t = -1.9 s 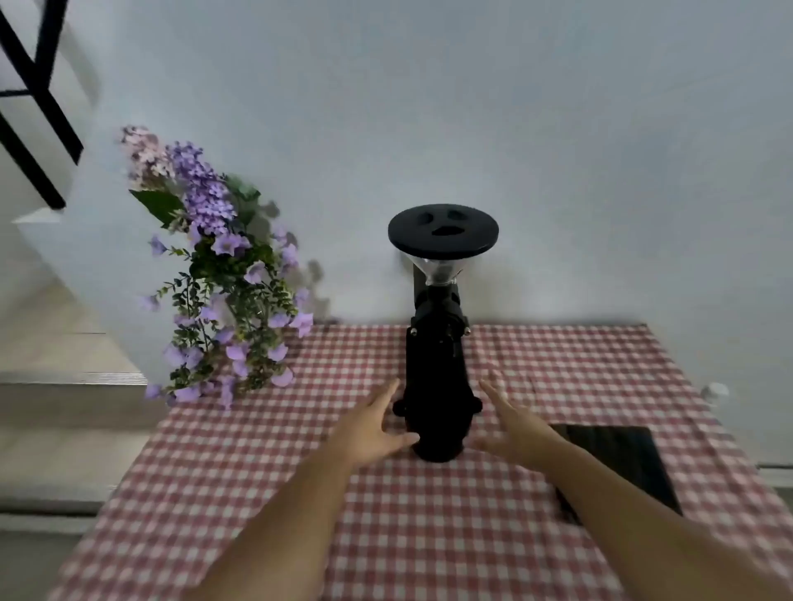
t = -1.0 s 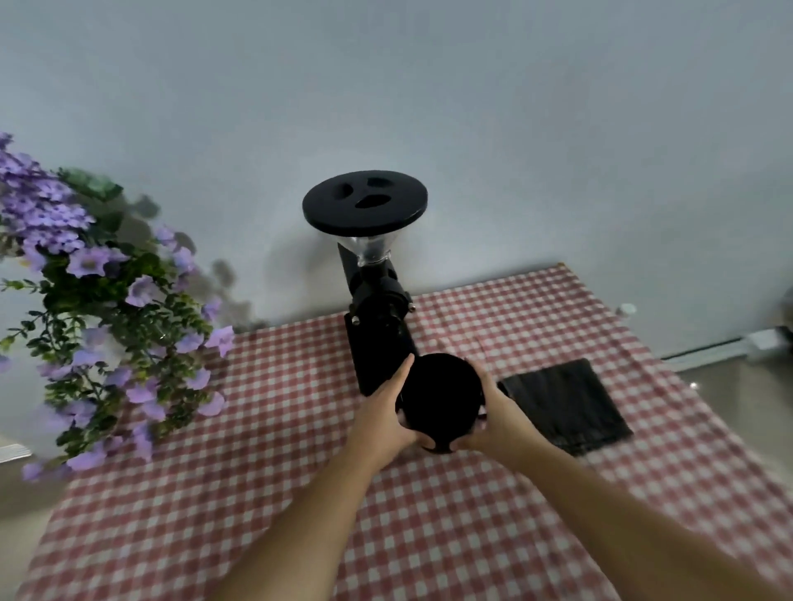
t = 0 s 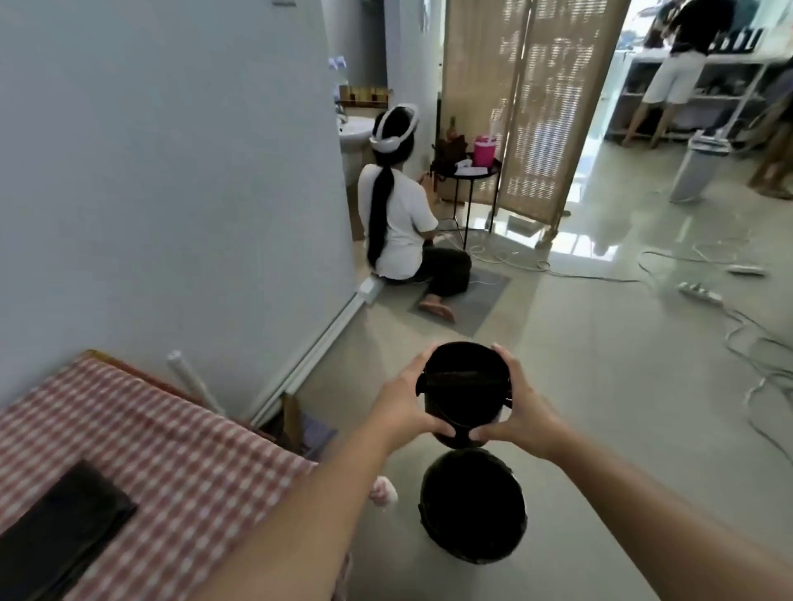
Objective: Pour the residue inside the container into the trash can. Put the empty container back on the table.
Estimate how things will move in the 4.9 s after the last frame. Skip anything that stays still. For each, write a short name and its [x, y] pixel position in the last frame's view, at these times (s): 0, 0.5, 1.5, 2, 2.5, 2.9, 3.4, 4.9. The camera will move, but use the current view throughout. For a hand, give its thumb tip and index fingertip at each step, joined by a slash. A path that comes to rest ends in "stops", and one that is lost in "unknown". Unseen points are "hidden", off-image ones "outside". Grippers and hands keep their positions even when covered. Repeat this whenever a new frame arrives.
black round container: [465, 392] [489, 470] [485, 504] [489, 501] [490, 503] [488, 496] [498, 445] outside
left hand: [452, 437]/[443, 345] [486, 484]/[475, 436] [481, 479]/[470, 474] [485, 469]/[479, 475] [484, 474]/[474, 470] [483, 470]/[466, 460] [506, 447]/[471, 408] outside
right hand: [470, 438]/[488, 346] [491, 485]/[511, 445] [498, 487]/[493, 480] [500, 477]/[489, 482] [500, 479]/[492, 481] [498, 471]/[495, 469] [511, 440]/[525, 418] outside

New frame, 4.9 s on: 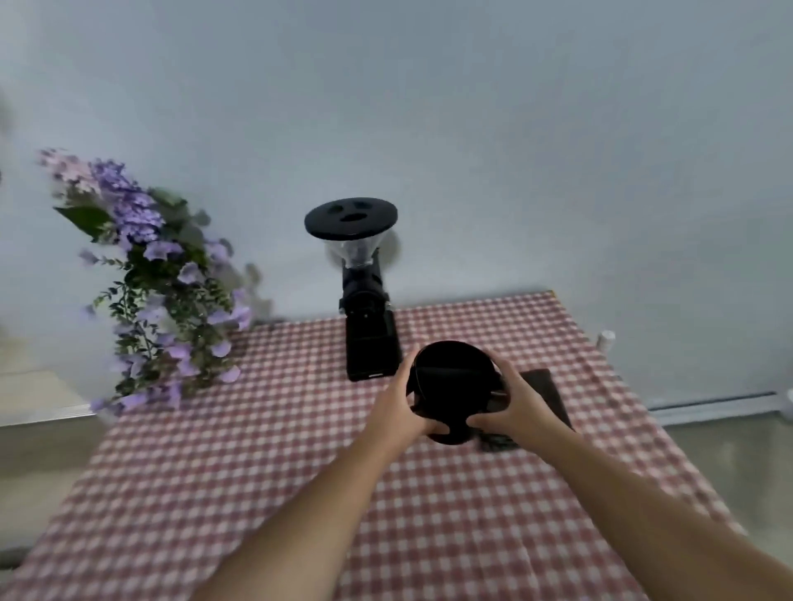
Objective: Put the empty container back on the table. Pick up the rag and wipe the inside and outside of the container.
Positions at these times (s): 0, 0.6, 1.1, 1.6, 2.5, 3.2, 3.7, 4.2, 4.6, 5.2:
black round container: [454, 389] [368, 400] [366, 398] [362, 395] [362, 395] [363, 397] [377, 412] stops
dark rag: [540, 399] [540, 399] [540, 399] [510, 416] [482, 375] [397, 389] [400, 395] [404, 399] [400, 402] [401, 405]
left hand: [451, 430]/[422, 350] [361, 420]/[337, 369] [377, 396]/[342, 342] [487, 402]/[465, 363] [467, 335]/[466, 338] [348, 374]/[347, 360] [382, 419]/[363, 373] [391, 450]/[377, 369] [379, 445]/[376, 373] [386, 438]/[375, 373]
right hand: [464, 422]/[482, 350] [374, 421]/[389, 367] [403, 409]/[406, 360] [535, 403]/[542, 376] [493, 350]/[493, 330] [389, 387]/[373, 360] [394, 389]/[367, 367] [379, 408]/[370, 398] [381, 403]/[371, 389] [381, 410]/[369, 394]

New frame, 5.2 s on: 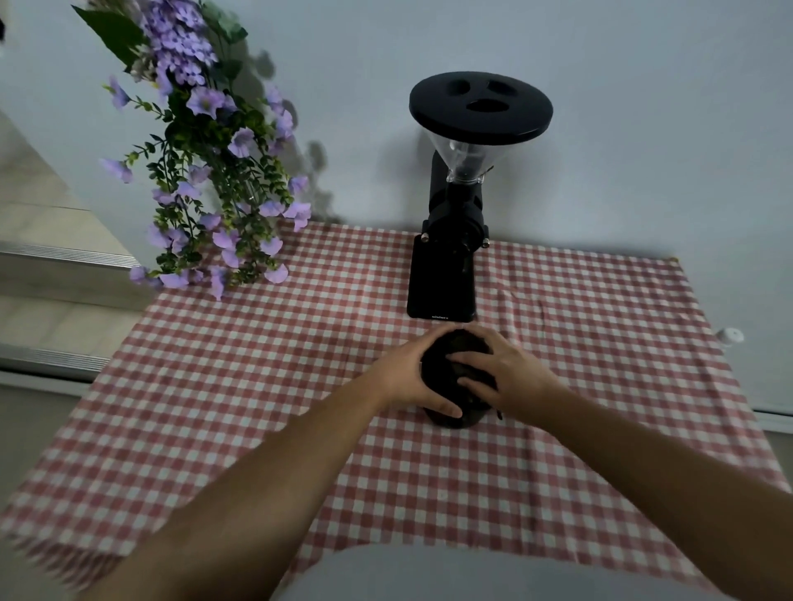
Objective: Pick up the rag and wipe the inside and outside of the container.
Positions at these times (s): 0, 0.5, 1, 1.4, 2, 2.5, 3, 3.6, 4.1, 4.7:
dark rag: [470, 361] [475, 371] [476, 365] [476, 377] [495, 409] [520, 420] [495, 386] [508, 418] [509, 416] [495, 360]
left hand: [460, 413]/[458, 327] [461, 410]/[457, 326] [463, 408]/[457, 324] [463, 410]/[456, 322] [468, 407]/[462, 319] [466, 409]/[461, 321] [474, 414]/[470, 323] [475, 412]/[472, 322] [476, 413]/[473, 323] [474, 411]/[465, 323]
right hand: [460, 378]/[446, 352] [471, 385]/[448, 363] [470, 362]/[447, 343] [472, 370]/[449, 354] [485, 378]/[469, 360] [502, 386]/[481, 386] [499, 394]/[477, 362] [506, 402]/[476, 389] [491, 396]/[490, 403] [490, 347]/[472, 339]

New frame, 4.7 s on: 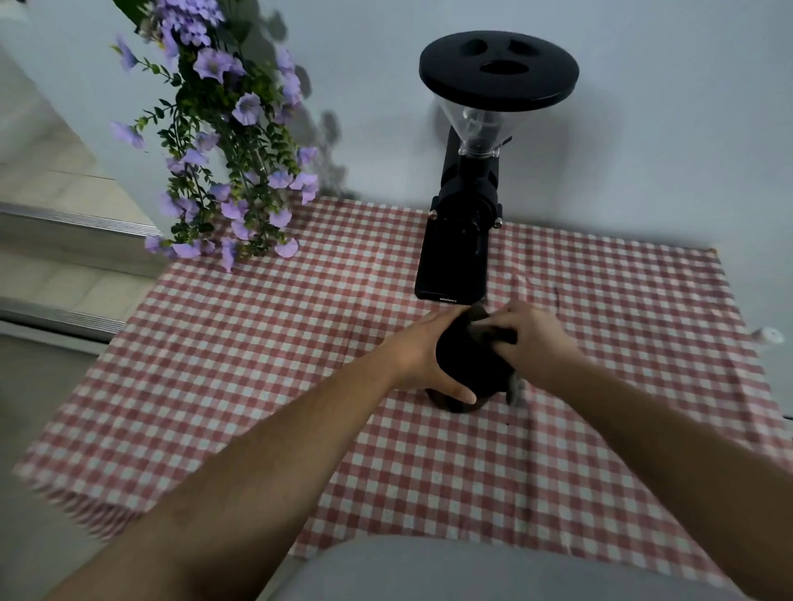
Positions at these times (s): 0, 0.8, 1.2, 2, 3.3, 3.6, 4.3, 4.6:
dark rag: [498, 347] [510, 402] [503, 360] [507, 391] [520, 394] [511, 377] [517, 368] [518, 347]
left hand: [472, 398]/[470, 306] [477, 400]/[474, 307] [476, 399]/[475, 307] [475, 399]/[474, 306] [472, 399]/[479, 304] [473, 401]/[478, 302] [449, 397]/[486, 302] [438, 390]/[488, 306]
right hand: [493, 333]/[475, 324] [498, 384]/[469, 379] [501, 381]/[480, 354] [491, 378]/[483, 376] [512, 386]/[500, 378] [510, 375]/[508, 364] [521, 388]/[512, 380] [521, 360]/[510, 352]

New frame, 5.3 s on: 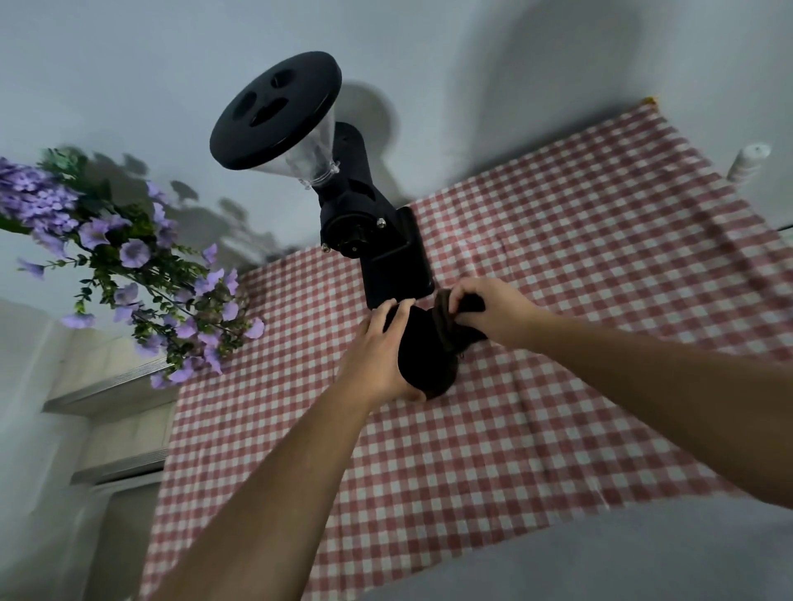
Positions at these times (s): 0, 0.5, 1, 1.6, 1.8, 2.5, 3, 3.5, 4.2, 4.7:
black round container: [425, 352] [419, 342] [415, 341] [414, 334] [423, 339] [426, 340] [424, 338] [415, 335] [412, 341] [412, 351]
dark rag: [457, 318] [462, 334] [456, 324] [458, 324] [466, 295] [450, 302] [475, 347] [474, 331] [465, 341] [460, 345]
left hand: [429, 393]/[408, 294] [441, 379]/[387, 291] [421, 381]/[407, 287] [426, 372]/[388, 286] [426, 377]/[415, 286] [435, 379]/[412, 283] [433, 379]/[416, 282] [456, 344]/[371, 296] [439, 371]/[378, 301] [420, 396]/[399, 297]
right hand: [460, 316]/[453, 314] [470, 348]/[459, 355] [471, 323]/[456, 331] [471, 339]/[460, 346] [480, 298]/[466, 303] [457, 303]/[446, 295] [474, 358]/[462, 332] [485, 351]/[455, 326] [450, 348]/[442, 330] [452, 344]/[440, 326]

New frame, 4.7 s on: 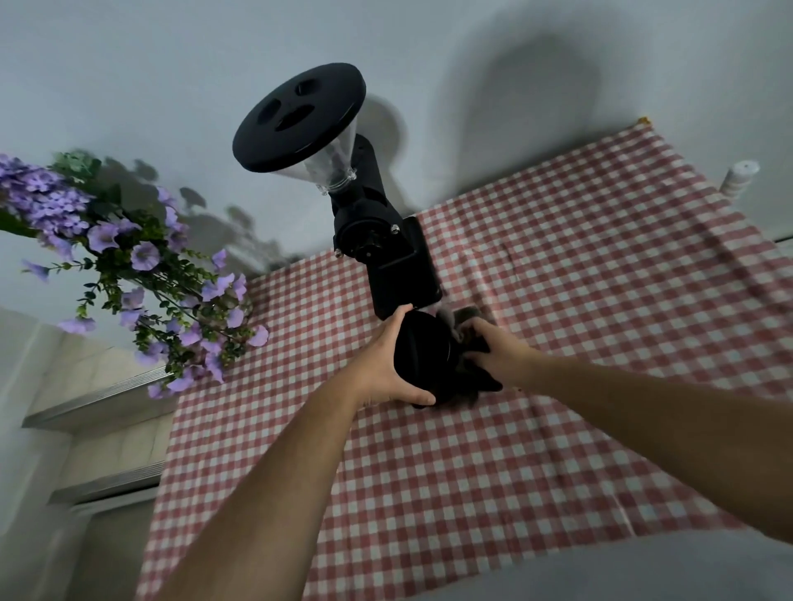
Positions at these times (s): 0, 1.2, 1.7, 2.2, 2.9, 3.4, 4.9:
dark rag: [472, 351] [438, 337] [438, 349] [430, 329] [464, 363] [441, 363] [452, 351]
left hand: [433, 400]/[410, 303] [443, 401]/[417, 304] [442, 399]/[414, 301] [442, 392]/[409, 300] [449, 390]/[409, 305] [437, 396]/[408, 314] [443, 390]/[405, 309]
right hand: [464, 349]/[452, 332] [430, 362]/[420, 341] [422, 345]/[413, 323] [427, 341]/[416, 338] [424, 356]/[425, 361] [423, 348]/[417, 358] [428, 345]/[421, 344]

